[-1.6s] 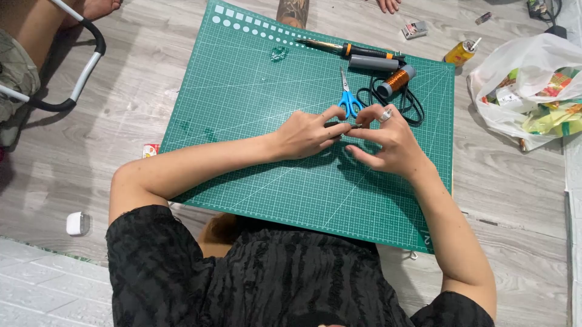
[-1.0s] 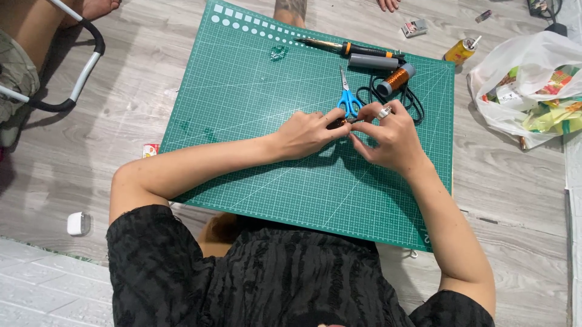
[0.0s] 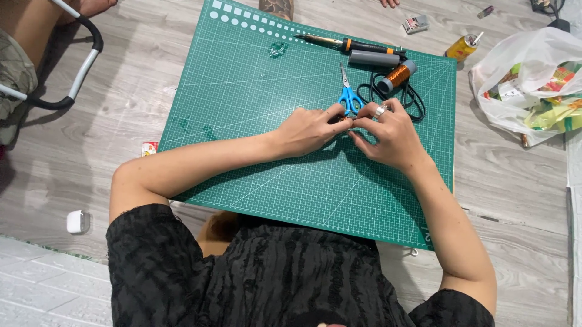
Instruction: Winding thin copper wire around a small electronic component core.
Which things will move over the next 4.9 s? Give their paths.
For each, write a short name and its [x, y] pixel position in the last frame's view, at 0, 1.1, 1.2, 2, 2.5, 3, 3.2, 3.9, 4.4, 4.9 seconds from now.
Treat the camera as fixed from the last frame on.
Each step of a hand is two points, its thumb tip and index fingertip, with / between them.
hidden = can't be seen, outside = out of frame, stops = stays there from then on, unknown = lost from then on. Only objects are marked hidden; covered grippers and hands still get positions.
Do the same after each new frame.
left hand: [336, 123]/[351, 118] [336, 124]/[351, 119] [336, 125]/[351, 120] [335, 125]/[350, 120] [337, 124]/[350, 120] [342, 129]/[347, 125] [346, 137]/[352, 130] [343, 121]/[344, 121] [341, 117]/[350, 102] [343, 120]/[345, 104]
right hand: [353, 132]/[354, 125] [354, 130]/[354, 125] [354, 131]/[355, 125] [355, 131]/[354, 125] [353, 131]/[353, 126] [363, 123]/[360, 129] [375, 117]/[371, 120] [354, 121]/[348, 101] [346, 133]/[340, 133] [347, 134]/[338, 134]

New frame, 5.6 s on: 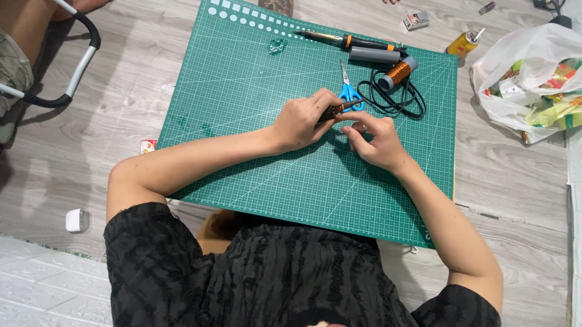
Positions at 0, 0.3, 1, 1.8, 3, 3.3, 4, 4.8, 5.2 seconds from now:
dark screwdriver-like tool with copper coil: [331, 112] [332, 110] [335, 151] [320, 167] [328, 103] [323, 90] [316, 103] stops
left hand: [336, 116]/[337, 103] [338, 114]/[339, 102] [340, 152]/[347, 140] [329, 186]/[327, 179] [337, 110]/[345, 99] [325, 88]/[337, 88] [322, 79]/[326, 84] stops
right hand: [346, 128]/[336, 117] [346, 128]/[337, 120] [346, 135]/[343, 135] [337, 128]/[335, 128] [354, 119]/[364, 132] [358, 108]/[359, 118] [347, 119]/[353, 105] [333, 127]/[331, 130] [322, 146]/[321, 149]

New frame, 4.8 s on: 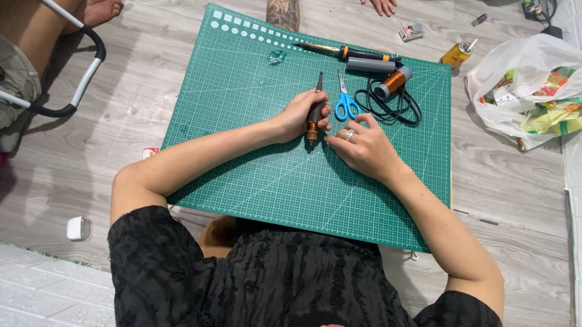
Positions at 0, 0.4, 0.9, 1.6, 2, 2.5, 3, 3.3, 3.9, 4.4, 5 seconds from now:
right hand: [331, 137]/[330, 139] [321, 155]/[321, 158] [367, 122]/[367, 126] [339, 142]/[332, 142] [336, 138]/[328, 137] [333, 162]/[316, 161] [386, 126]/[382, 135] [361, 146]/[347, 130] [335, 140]/[335, 138] [318, 166]/[318, 173] [388, 126]/[393, 124]

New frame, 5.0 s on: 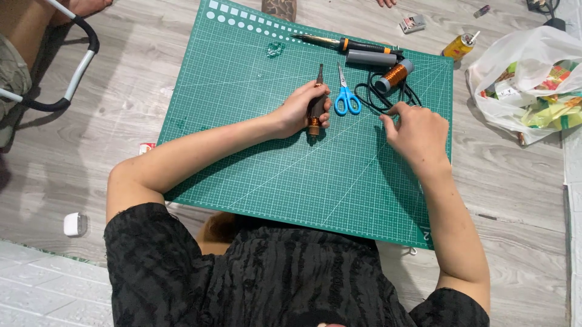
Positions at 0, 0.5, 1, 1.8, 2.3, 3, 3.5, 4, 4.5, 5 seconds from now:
left hand: [322, 85]/[327, 89] [328, 89]/[332, 95] [326, 89]/[332, 94] [321, 82]/[326, 88] [320, 81]/[325, 87] [321, 81]/[325, 87] [323, 86]/[327, 92] [326, 91]/[331, 100] [325, 87]/[330, 93] [323, 87]/[331, 95]
right hand: [389, 119]/[394, 117] [398, 126]/[401, 107] [401, 127]/[401, 104] [333, 131]/[331, 127] [329, 135]/[327, 136] [360, 136]/[355, 137] [412, 117]/[418, 104] [411, 133]/[422, 106] [354, 124]/[352, 117] [334, 128]/[332, 132]

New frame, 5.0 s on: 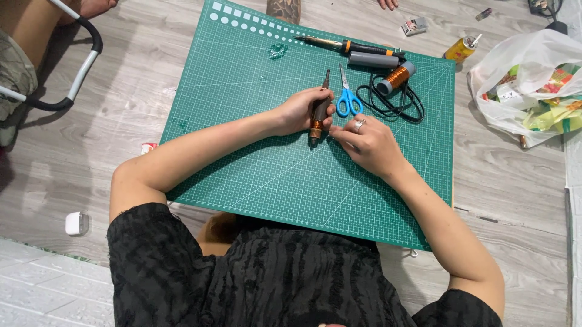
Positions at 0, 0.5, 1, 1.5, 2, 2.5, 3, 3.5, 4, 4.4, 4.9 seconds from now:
right hand: [336, 130]/[334, 134] [332, 131]/[333, 134] [330, 144]/[322, 152] [383, 122]/[378, 130] [414, 129]/[434, 113] [436, 149]/[470, 94] [463, 86]/[455, 86] [326, 132]/[329, 132] [337, 126]/[332, 124] [330, 129]/[331, 134] [314, 152]/[313, 154]

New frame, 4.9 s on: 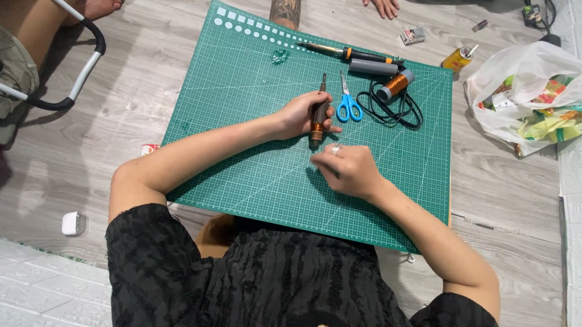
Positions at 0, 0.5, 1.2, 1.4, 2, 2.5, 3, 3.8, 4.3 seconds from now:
dark screwdriver-like tool with copper coil: [319, 113] [319, 114] [305, 103] [273, 80] [265, 76] [312, 110] [311, 109] [308, 114] [279, 102]
left hand: [323, 92]/[329, 98] [326, 93]/[331, 100] [313, 84]/[315, 90] [289, 63]/[288, 69] [280, 57]/[283, 67] [319, 89]/[323, 94] [315, 87]/[320, 93] [321, 95]/[321, 106] [292, 86]/[291, 94]
right hand: [315, 157]/[314, 158] [405, 125]/[411, 141] [388, 127]/[417, 157] [381, 145]/[385, 156] [420, 123]/[423, 119] [328, 145]/[331, 136] [322, 145]/[322, 145] [416, 134]/[424, 142] [485, 170]/[500, 192]

